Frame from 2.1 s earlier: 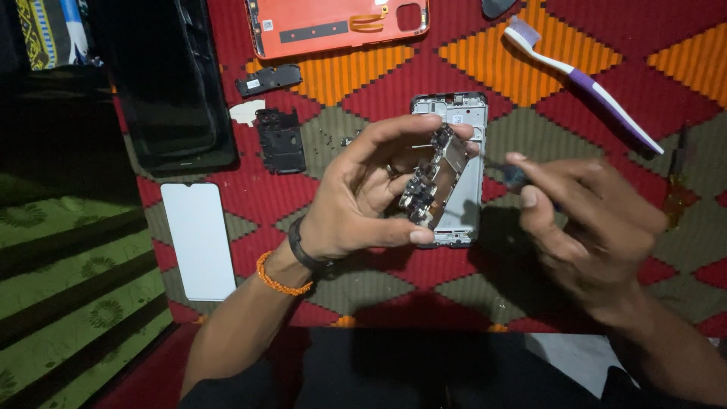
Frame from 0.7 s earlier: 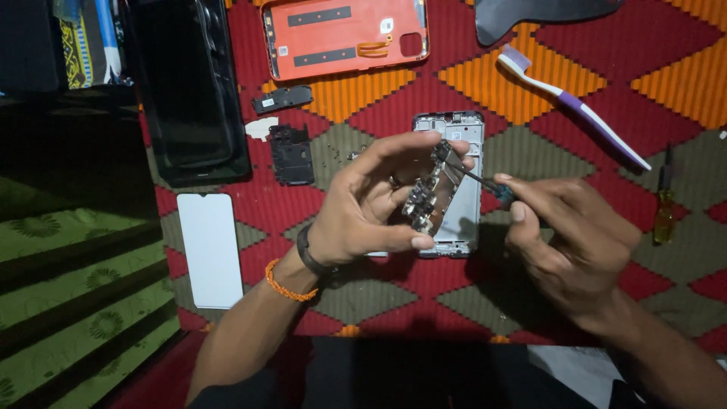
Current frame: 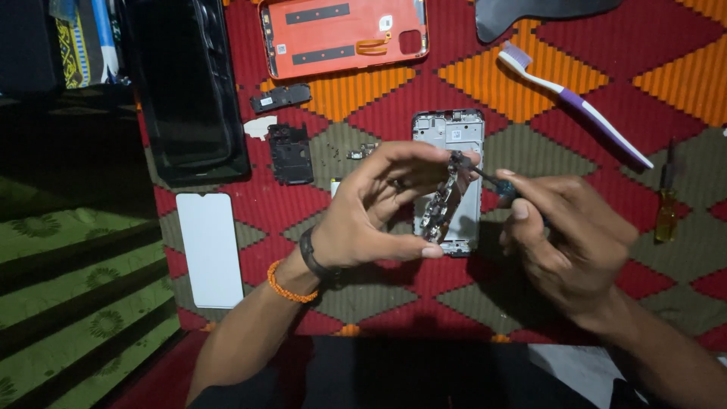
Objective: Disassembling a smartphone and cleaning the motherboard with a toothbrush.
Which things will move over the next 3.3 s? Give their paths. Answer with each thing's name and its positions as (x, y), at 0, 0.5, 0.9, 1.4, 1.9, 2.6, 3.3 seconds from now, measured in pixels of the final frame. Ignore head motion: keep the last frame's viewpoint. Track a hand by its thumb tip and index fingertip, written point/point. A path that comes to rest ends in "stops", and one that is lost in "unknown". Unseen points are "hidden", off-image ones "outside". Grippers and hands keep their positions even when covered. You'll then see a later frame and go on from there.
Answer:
phone motherboard: (446, 199) (457, 204) (456, 200) (381, 134) (278, 102) (256, 112) (270, 115)
blue-handled screwdriver: (503, 187) (509, 186) (506, 191) (515, 167) (421, 130) (443, 103) (468, 73)
tiny black plastic bracket: hidden hidden (463, 173) (460, 149) hidden hidden (311, 157)
left hand: (433, 255)/(435, 158) (445, 252)/(448, 164) (447, 242)/(436, 145) (389, 185)/(342, 92) (305, 150)/(242, 80) (285, 158)/(218, 91) (297, 159)/(233, 94)
right hand: (519, 200)/(510, 178) (525, 195)/(515, 178) (522, 194)/(509, 181) (532, 169)/(515, 158) (418, 153)/(406, 115) (398, 146)/(343, 120) (460, 114)/(435, 76)

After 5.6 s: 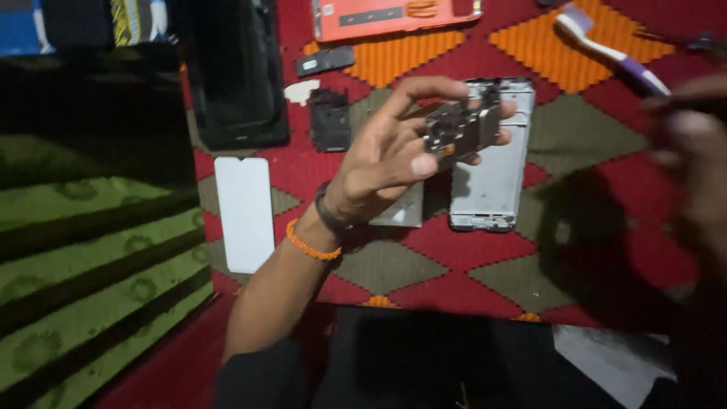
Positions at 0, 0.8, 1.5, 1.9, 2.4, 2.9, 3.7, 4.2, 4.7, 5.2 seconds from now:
phone motherboard: (463, 127) (458, 120) (457, 116) (455, 114) (459, 119) (496, 166) (495, 175) (465, 145) (466, 153) (463, 154)
purple and white toothbrush: (625, 62) (625, 62) (625, 62) (625, 62) (657, 63) (523, 151) (533, 151) (508, 186) (507, 188) (501, 187)
yellow-handled screwdriver: outside outside (715, 157) (668, 186) (657, 200) (646, 214) stops
left hand: (434, 167)/(461, 100) (432, 153)/(453, 87) (434, 153)/(454, 87) (428, 149)/(452, 85) (435, 162)/(455, 84) (488, 220)/(506, 111) (491, 237)/(514, 122) (460, 206)/(481, 89) (463, 212)/(485, 97) (459, 214)/(481, 105)
right hand: (676, 120)/(654, 108) outside (722, 155)/outside (669, 192)/(682, 181) (665, 80)/(695, 74) (507, 180)/(486, 142) (526, 169)/(501, 190) (508, 195)/(481, 199) (506, 202)/(479, 198) (504, 201)/(483, 195)

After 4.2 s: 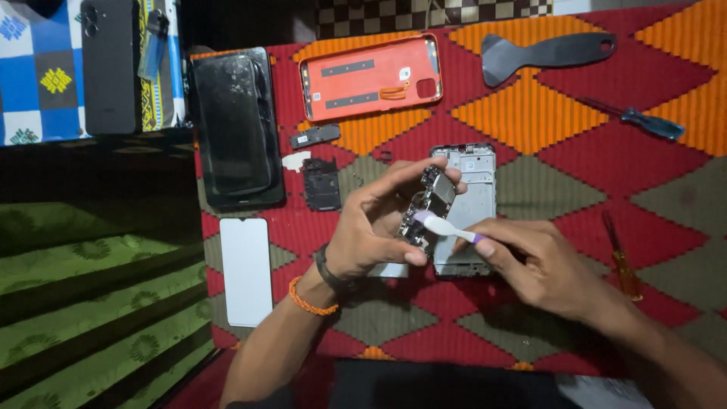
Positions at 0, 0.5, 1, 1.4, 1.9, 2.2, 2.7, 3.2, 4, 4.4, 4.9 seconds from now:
phone motherboard: (428, 208) (430, 214) (428, 216) (429, 215) (421, 215) (424, 224) (421, 220) (427, 212) stops
purple and white toothbrush: (477, 239) (475, 239) (472, 240) (513, 206) (527, 194) (521, 196) (513, 208) (483, 223) (477, 221) (475, 227) (470, 228)
left hand: (426, 260)/(439, 161) (430, 266)/(443, 168) (427, 267)/(440, 175) (421, 262)/(444, 173) (402, 255)/(440, 175) (389, 251)/(450, 182) (396, 256)/(437, 174) (421, 257)/(441, 173) (423, 259)/(441, 174) (424, 260)/(440, 174) (423, 254)/(439, 171)
right hand: (477, 247)/(457, 250) (477, 253)/(456, 249) (477, 252)/(461, 245) (518, 216)/(495, 216) (534, 208)/(506, 219) (527, 210)/(498, 219) (517, 223)/(492, 226) (486, 241)/(475, 240) (490, 238)/(479, 238) (486, 242)/(480, 250) (484, 242)/(471, 246)

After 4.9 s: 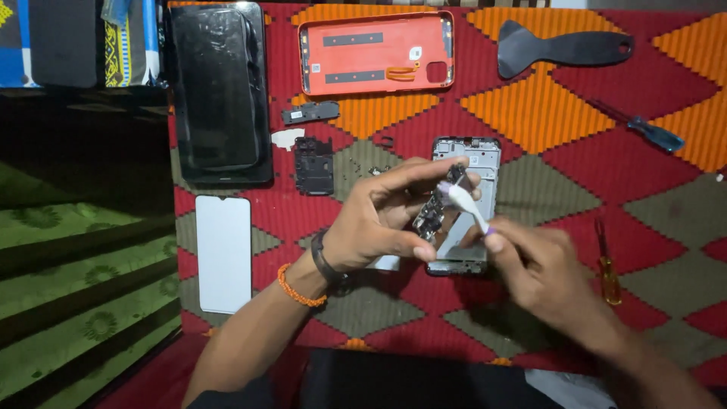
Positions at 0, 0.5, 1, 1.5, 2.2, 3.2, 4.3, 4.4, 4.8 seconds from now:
purple and white toothbrush: (488, 231) (483, 242) (484, 244) (485, 236) (495, 220) (501, 212) (486, 226) (491, 218) (488, 232)
right hand: (488, 242)/(471, 244) (483, 250)/(463, 239) (481, 254)/(462, 249) (486, 248)/(464, 245) (500, 236)/(486, 228) (504, 225)/(492, 220) (491, 242)/(480, 233) (496, 233)/(485, 223) (488, 245)/(479, 243)

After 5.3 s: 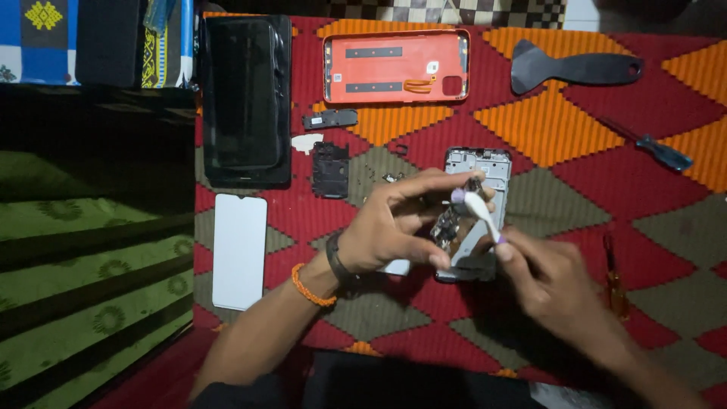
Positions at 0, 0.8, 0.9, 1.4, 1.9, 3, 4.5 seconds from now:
phone motherboard: (457, 217) (455, 216) (454, 210) (455, 213) (453, 211) (452, 212) (451, 203)
purple and white toothbrush: (500, 241) (501, 241) (513, 220) (515, 220) (508, 221) (503, 225) (499, 246)
left hand: (447, 262)/(471, 181) (446, 260)/(469, 179) (445, 254)/(465, 175) (446, 254)/(467, 176) (444, 253)/(463, 170) (445, 254)/(466, 170) (442, 253)/(464, 163)
right hand: (501, 253)/(488, 253) (501, 252)/(492, 255) (510, 238)/(502, 241) (517, 230)/(511, 241) (511, 235)/(497, 231) (507, 239)/(497, 249) (500, 259)/(498, 268)

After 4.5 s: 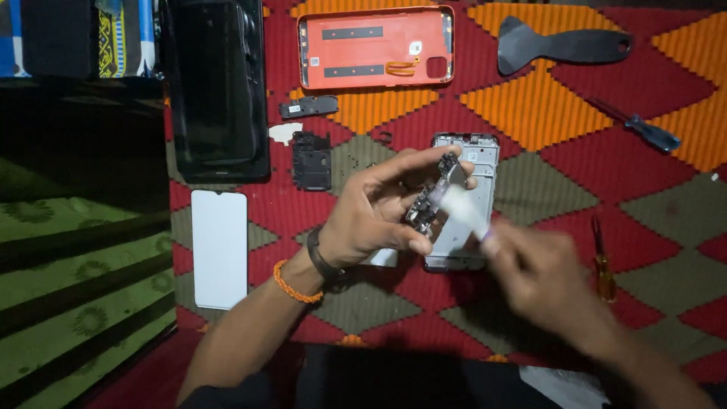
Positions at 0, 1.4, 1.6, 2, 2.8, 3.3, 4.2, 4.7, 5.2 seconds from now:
phone motherboard: (436, 195) (422, 184) (425, 188) (428, 188) (463, 203) (489, 206) (484, 236) (467, 212) (478, 230)
purple and white toothbrush: (486, 235) (474, 245) (487, 233) (486, 243) (531, 225) (578, 195) (566, 209) (507, 214) (517, 210)
left hand: (427, 249)/(449, 151) (414, 236)/(430, 127) (423, 243)/(435, 135) (414, 235)/(439, 139) (473, 259)/(460, 155) (455, 202)/(466, 179) (468, 278)/(497, 178) (462, 265)/(475, 162) (478, 288)/(495, 181)
right hand: (488, 248)/(485, 258) (480, 259)/(478, 267) (491, 246)/(487, 258) (487, 251)/(480, 257) (537, 250)/(494, 231) (537, 210)/(529, 203) (545, 219)/(522, 200) (487, 234)/(470, 225) (494, 230)/(492, 241)

